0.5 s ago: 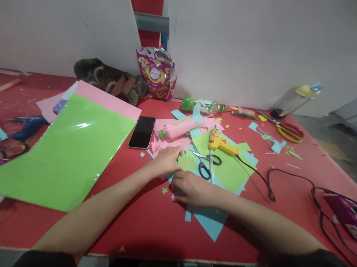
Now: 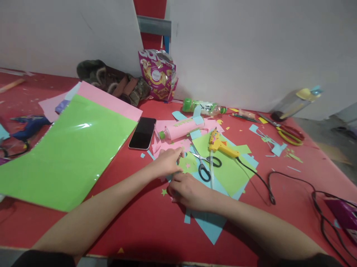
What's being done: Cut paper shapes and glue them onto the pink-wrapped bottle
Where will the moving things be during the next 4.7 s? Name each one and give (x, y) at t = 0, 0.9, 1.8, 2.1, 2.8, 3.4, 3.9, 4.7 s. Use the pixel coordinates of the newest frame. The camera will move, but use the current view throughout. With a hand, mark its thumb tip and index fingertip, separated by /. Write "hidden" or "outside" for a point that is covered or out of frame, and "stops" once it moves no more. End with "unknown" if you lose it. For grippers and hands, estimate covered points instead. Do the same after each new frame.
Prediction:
green paper scrap: (188, 164) (188, 164) (188, 164) (188, 164) (193, 165) (194, 167) (190, 144) (188, 139)
pink paper star: (173, 199) (163, 178) stops
left hand: (180, 168)/(183, 159) (183, 143)/(181, 145) (190, 159)/(194, 150) (188, 161)/(195, 144) (187, 170)/(188, 172) (188, 166)/(189, 170) (184, 147)/(180, 152) (182, 144)/(179, 148)
right hand: (172, 197)/(172, 196) (189, 161)/(185, 165) (193, 154)/(192, 148) (195, 153)/(191, 149) (190, 166)/(192, 168) (190, 168)/(192, 164) (207, 165)/(208, 163) (220, 165)/(215, 163)

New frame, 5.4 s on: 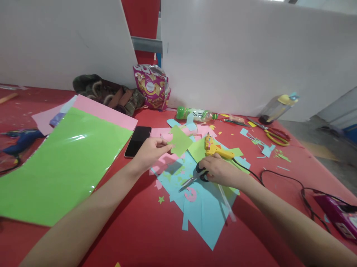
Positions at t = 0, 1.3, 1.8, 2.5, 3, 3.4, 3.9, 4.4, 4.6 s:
black-handled scissors: (196, 177) (181, 165) (182, 165) (180, 168) (180, 168) (182, 165) (181, 166) stops
green paper scrap: (180, 141) (176, 134) (176, 133) (177, 135) (178, 137) (180, 139) (180, 140) (177, 143) (176, 146)
left hand: (174, 145)/(172, 150) (173, 143)/(171, 149) (174, 143)/(171, 150) (174, 143)/(168, 149) (173, 145)/(168, 151) (173, 149)/(168, 154) (172, 149)/(164, 154) (165, 150)/(161, 154) (164, 147)/(159, 150)
right hand: (209, 173)/(201, 172) (175, 164)/(175, 171) (172, 165)/(177, 173) (171, 170)/(178, 177) (175, 169)/(176, 178) (179, 166)/(179, 176) (177, 169)/(181, 179) (172, 172)/(182, 181) (172, 172)/(182, 181)

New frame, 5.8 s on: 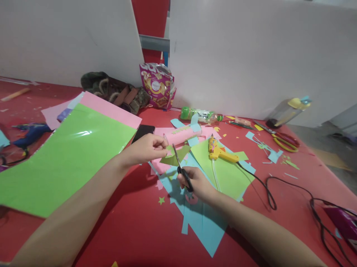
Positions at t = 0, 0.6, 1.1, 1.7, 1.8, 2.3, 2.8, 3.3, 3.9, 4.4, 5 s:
black-handled scissors: (181, 171) (201, 158) (204, 155) (200, 156) (200, 155) (201, 156) (198, 154) (191, 172) (191, 174) stops
small green paper cutout: (170, 150) (181, 165) (185, 164) (184, 163) (183, 163) (184, 163) (176, 149) (176, 145) (183, 153) stops
left hand: (168, 153)/(160, 155) (180, 164)/(176, 167) (181, 170)/(175, 173) (184, 164)/(175, 170) (184, 161)/(176, 167) (184, 164)/(176, 170) (180, 151)/(176, 158) (180, 146)/(177, 152) (184, 153)/(177, 162) stops
right hand: (174, 174)/(183, 183) (183, 166)/(191, 162) (187, 163)/(197, 158) (185, 166)/(193, 161) (184, 165)/(193, 161) (186, 165)/(193, 160) (187, 158)/(191, 159) (183, 178)/(183, 176) (192, 177)/(181, 177) (194, 177)/(183, 178) (195, 178)/(183, 183)

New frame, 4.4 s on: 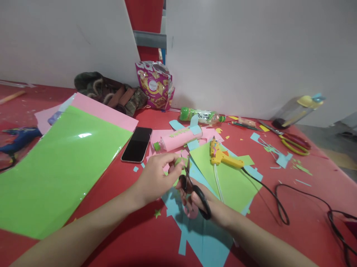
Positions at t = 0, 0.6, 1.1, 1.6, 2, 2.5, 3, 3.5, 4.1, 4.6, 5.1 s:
left hand: (182, 162)/(174, 173) (183, 163)/(175, 175) (181, 164)/(174, 176) (182, 163)/(177, 175) (182, 163)/(177, 175) (181, 165)/(179, 174) (182, 164)/(175, 177) (184, 164)/(176, 176) (182, 165)/(174, 179) stops
right hand: (193, 192)/(181, 189) (193, 193)/(180, 196) (196, 198)/(181, 203) (196, 197)/(185, 203) (194, 198)/(187, 205) (194, 199)/(182, 201) (194, 200)/(185, 204) (191, 199)/(183, 202) (192, 202)/(183, 204) stops

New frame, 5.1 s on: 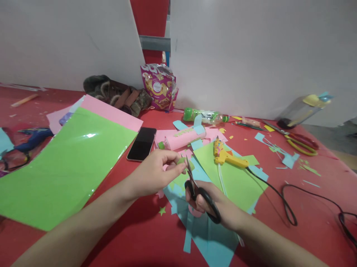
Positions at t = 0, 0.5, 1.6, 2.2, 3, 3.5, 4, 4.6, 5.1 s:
black-handled scissors: (195, 188) (193, 187) (194, 186) (221, 173) (221, 175) (200, 180) (197, 185) stops
small green paper cutout: (183, 162) (182, 161) (182, 159) (192, 178) (197, 181) (179, 158) (180, 163) (182, 165) (183, 165)
left hand: (187, 164)/(178, 176) (186, 165)/(179, 176) (188, 162)/(181, 172) (196, 178)/(184, 188) (195, 183)/(189, 194) (185, 158)/(175, 168) (185, 166)/(179, 176) (188, 169)/(183, 181) (188, 170)/(177, 180)
right hand: (196, 197)/(189, 202) (195, 195)/(192, 204) (194, 194)/(191, 199) (197, 180)/(205, 174) (197, 183)/(207, 175) (195, 184)/(189, 185) (191, 198)/(182, 187) (190, 200)/(182, 188) (196, 200)/(193, 197)

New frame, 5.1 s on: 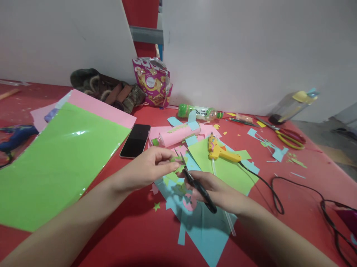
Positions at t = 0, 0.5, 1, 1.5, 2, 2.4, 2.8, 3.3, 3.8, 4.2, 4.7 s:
left hand: (181, 165)/(170, 175) (182, 165)/(171, 174) (184, 168)/(176, 177) (184, 169)/(177, 177) (184, 167)/(176, 176) (183, 165)/(171, 173) (184, 165)/(173, 175) (182, 164)/(173, 173) (185, 162)/(177, 171) (184, 162)/(177, 171) (187, 163)/(180, 171)
right hand: (189, 193)/(186, 191) (202, 186)/(198, 200) (205, 186)/(194, 203) (201, 188)/(182, 196) (200, 187)/(182, 200) (205, 182)/(179, 201) (202, 182)/(182, 203) (202, 182)/(181, 203) (199, 180)/(178, 197) stops

